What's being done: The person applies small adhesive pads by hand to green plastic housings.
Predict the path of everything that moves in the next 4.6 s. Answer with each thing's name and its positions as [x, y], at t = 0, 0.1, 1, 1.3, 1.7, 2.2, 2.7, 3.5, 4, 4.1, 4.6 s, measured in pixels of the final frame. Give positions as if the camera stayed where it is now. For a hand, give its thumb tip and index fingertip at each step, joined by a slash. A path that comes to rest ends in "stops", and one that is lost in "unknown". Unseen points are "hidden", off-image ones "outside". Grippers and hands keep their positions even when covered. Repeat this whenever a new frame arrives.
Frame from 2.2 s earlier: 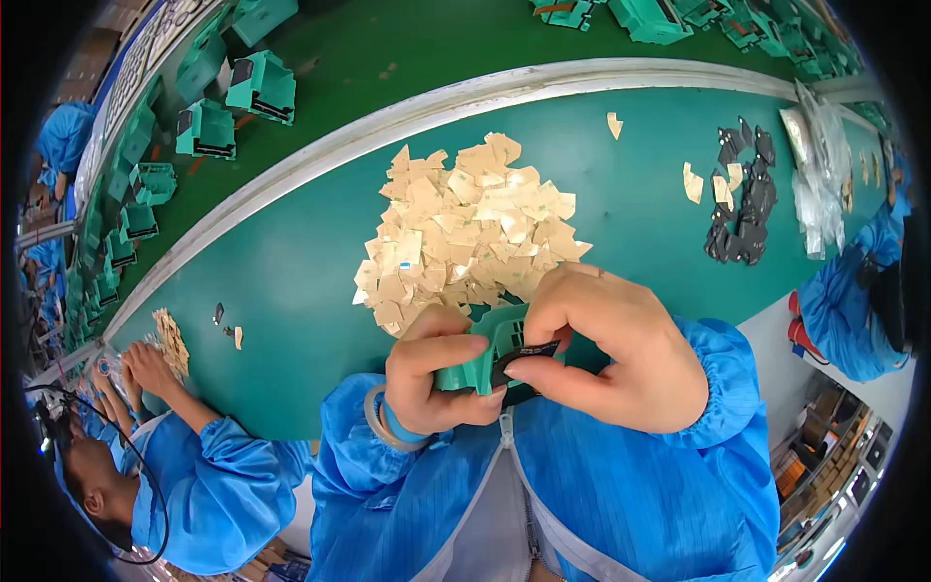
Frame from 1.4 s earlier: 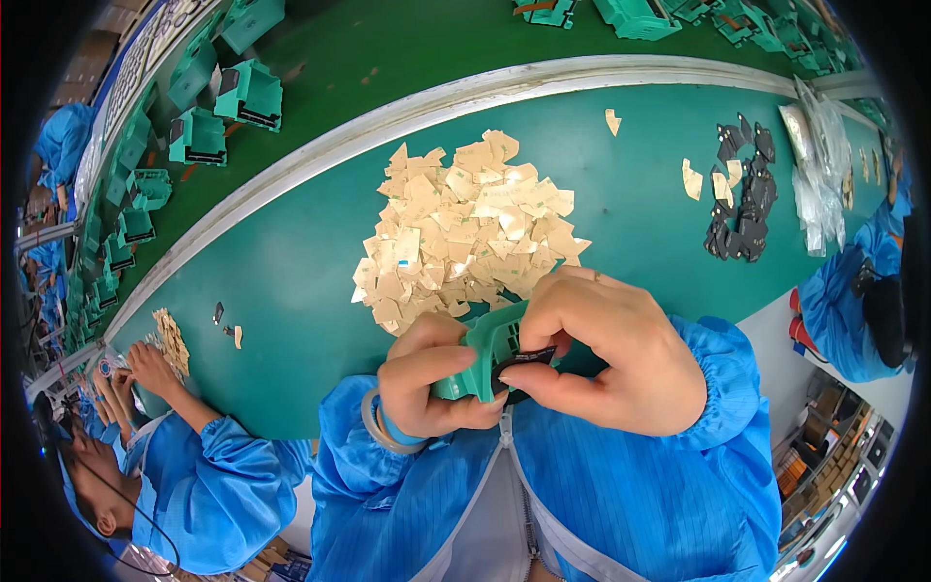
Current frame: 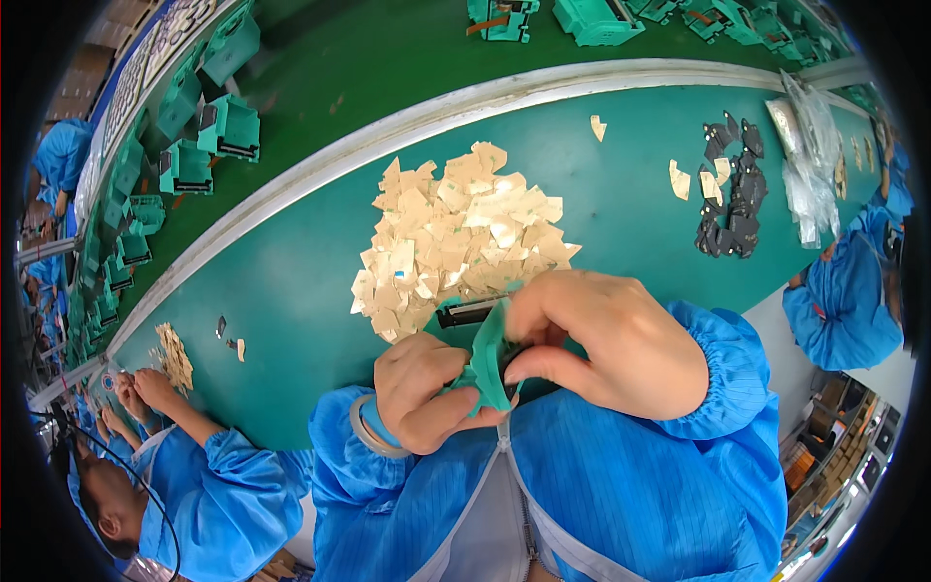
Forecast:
green plastic housing: [483, 354] [489, 352] [475, 362] [462, 343] [206, 81] [239, 98] stops
black adhesive pad: [679, 180] [679, 180] [679, 180] [679, 180] [679, 180] [679, 180] [679, 180] [678, 182] [544, 335] [530, 340] [485, 313]
left hand: [512, 417]/[473, 396] [511, 416]/[475, 394] [502, 386]/[487, 352] [482, 384]/[489, 348] [270, 87]/[256, 73] [268, 141]/[226, 119] [281, 287]/[247, 248] [459, 365]/[466, 352] [531, 347]/[527, 319] [525, 347]/[522, 330] [488, 333]/[487, 314]
right hand: [523, 376]/[539, 337] [525, 361]/[538, 312] [499, 382]/[470, 327] [504, 272]/[479, 271] [725, 246]/[720, 243] [750, 209]/[738, 205] [751, 186]/[749, 177] [675, 198]/[678, 192] [571, 331]/[534, 279] [558, 342]/[512, 287] [515, 333]/[516, 300]

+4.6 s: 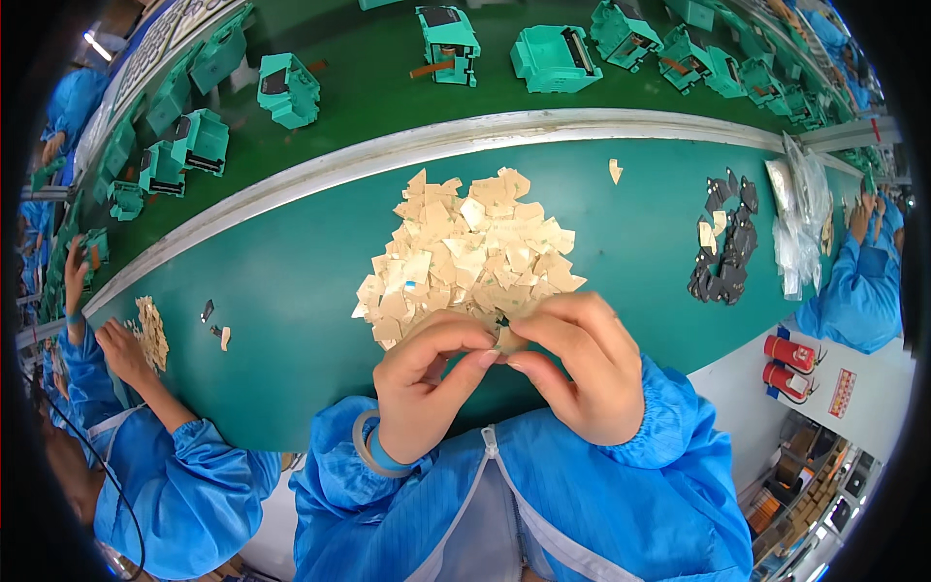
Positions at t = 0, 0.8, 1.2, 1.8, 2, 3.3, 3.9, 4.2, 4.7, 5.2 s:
green plastic housing: [554, 58] [554, 58] [554, 58] [554, 58] [554, 58] [554, 58] [509, 103] [547, 268] [538, 287] [525, 303]
black adhesive pad: [506, 339] [451, 303] [461, 313] [495, 330] [498, 327] [473, 310] [539, 26] [504, 181] [503, 208] [538, 184]
left hand: [491, 359]/[493, 341] [449, 336]/[442, 313] [467, 339]/[464, 310] [491, 352]/[488, 334] [485, 346]/[480, 331] [455, 330]/[418, 267] [413, 282]/[392, 227] [489, 330]/[494, 252] [489, 317]/[501, 278] [449, 316]/[479, 254]
right hand: [517, 361]/[526, 330] [538, 289]/[522, 270] [493, 332]/[486, 320] [513, 329]/[511, 314] [512, 333]/[516, 315] [499, 314]/[500, 286] [558, 92]/[551, 48] [597, 241]/[539, 201] [581, 264]/[528, 229] [581, 256]/[543, 204]

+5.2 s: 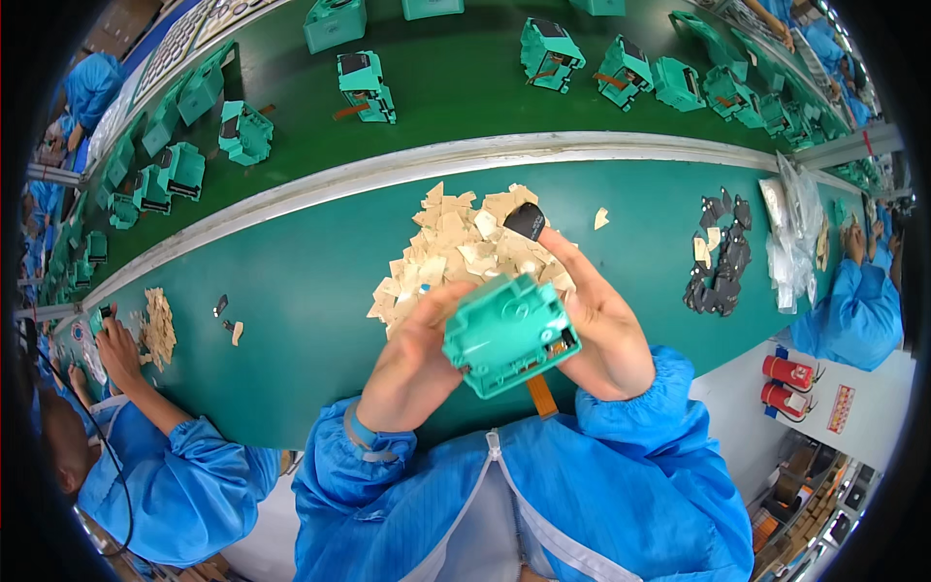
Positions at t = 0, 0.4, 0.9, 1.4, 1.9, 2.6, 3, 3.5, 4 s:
green plastic housing: [511, 335] [492, 364] [503, 387] [500, 378] [501, 376] [494, 371] [487, 372] stops
black adhesive pad: [525, 221] [563, 218] [527, 333] [512, 344] [511, 344] [523, 338] [526, 366] [515, 378] hidden
left hand: [431, 346]/[472, 282] [475, 366]/[491, 316] [488, 377]/[491, 334] [499, 372]/[499, 322] [504, 370]/[501, 326] [504, 375]/[495, 333] [497, 409]/[483, 362] [499, 428]/[468, 360] [503, 427]/[467, 367]
right hand: [568, 291]/[538, 234] [553, 297]/[566, 226] [520, 354]/[556, 324] [518, 356]/[553, 339] [518, 354]/[551, 347] [520, 350]/[548, 332] [520, 387]/[544, 355] [515, 393]/[542, 369] unknown

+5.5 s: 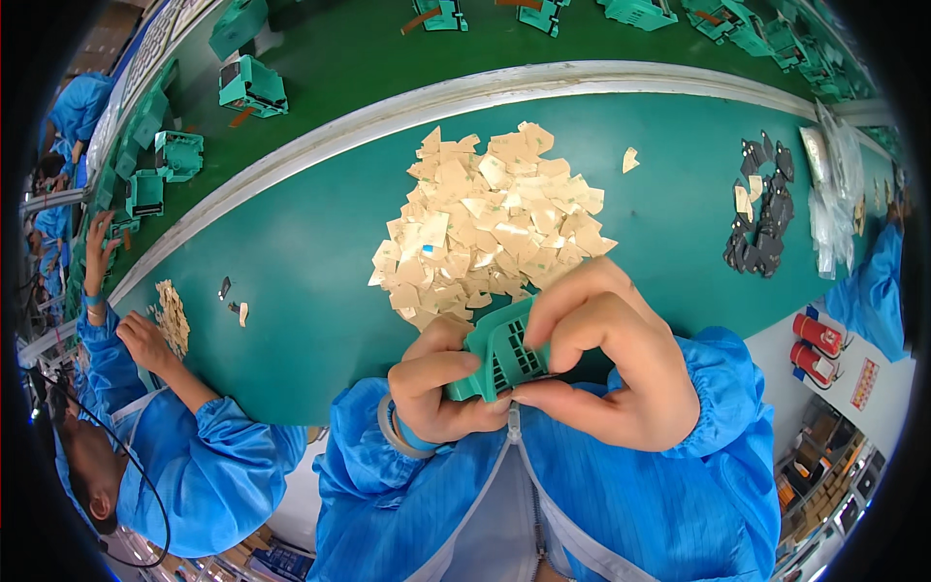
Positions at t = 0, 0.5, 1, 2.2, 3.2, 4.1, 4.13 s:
green plastic housing: [498, 355] [495, 353] [495, 352] [504, 352] [512, 362] [524, 358] [524, 360]
black adhesive pad: [532, 381] [535, 357] [528, 369] [534, 351] [536, 368] [545, 375] [544, 377]
left hand: [523, 404]/[469, 360] [523, 400]/[473, 353] [518, 399]/[463, 349] [523, 400]/[470, 348] [532, 418]/[490, 373] [530, 431]/[509, 397] [529, 436]/[509, 401]
right hand: [526, 396]/[565, 369] [527, 373]/[553, 350] [531, 374]/[554, 361] [532, 373]/[552, 340] [543, 379]/[557, 356] [552, 374]/[559, 315] [552, 356]/[559, 294]

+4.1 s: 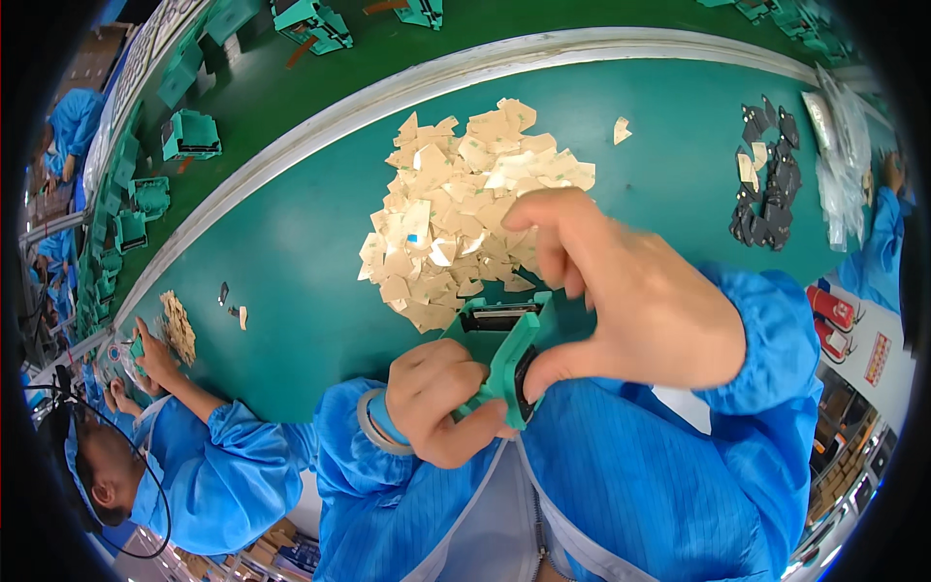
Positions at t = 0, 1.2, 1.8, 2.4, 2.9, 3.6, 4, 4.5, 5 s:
green plastic housing: [502, 356] [261, 143] [243, 89] [236, 95] stops
black adhesive pad: [748, 169] [748, 169] [760, 166] [741, 176] [741, 176] [670, 344] [649, 390] [573, 282] [576, 275]
left hand: [521, 429]/[496, 395] [202, 148]/[197, 134] [247, 116]/[217, 106] [580, 312]/[599, 305] [667, 300]/[689, 282] [621, 325]/[634, 312] [599, 340]/[614, 327] [562, 304]/[563, 290] [561, 306]/[562, 290]
right hand: [535, 350]/[538, 284] [791, 162]/[783, 136] [742, 190]/[748, 185] [757, 207]/[761, 199] [767, 214]/[765, 195] [668, 359]/[665, 346] [647, 346]/[644, 353] [612, 307]/[608, 280] [580, 299]/[584, 275]

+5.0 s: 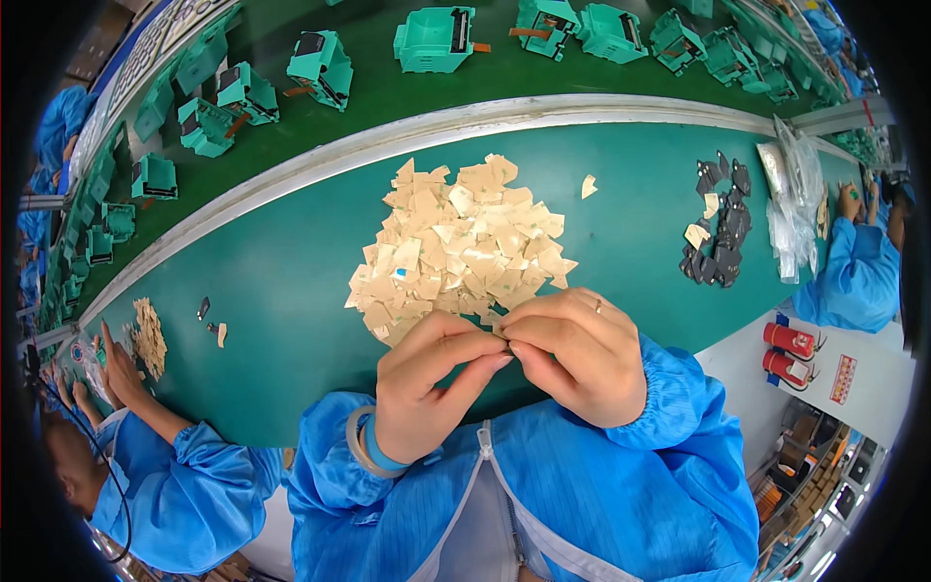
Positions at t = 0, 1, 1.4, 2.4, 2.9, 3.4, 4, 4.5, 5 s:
green plastic housing: [433, 39] [433, 39] [433, 39] [433, 39] [390, 52] [471, 274] [490, 284] [508, 283] [511, 297]
black adhesive pad: [502, 335] [500, 309] [497, 309] [490, 324] [328, 12] [239, 183] [438, 127] [474, 157] [529, 166]
left hand: [499, 359]/[500, 345] [478, 325]/[472, 296] [476, 329]/[474, 312] [470, 330]/[417, 253] [391, 275]/[398, 248] [465, 353]/[416, 209] [354, 270]/[435, 225] [473, 330]/[450, 218] [445, 335]/[444, 231]
right hand: [517, 352]/[519, 331] [519, 307]/[514, 295] [493, 328]/[502, 305] [495, 332]/[494, 316] [422, 80]/[364, 17] [514, 233]/[460, 132] [551, 235]/[498, 175] [567, 256]/[512, 192] [570, 255]/[530, 194]

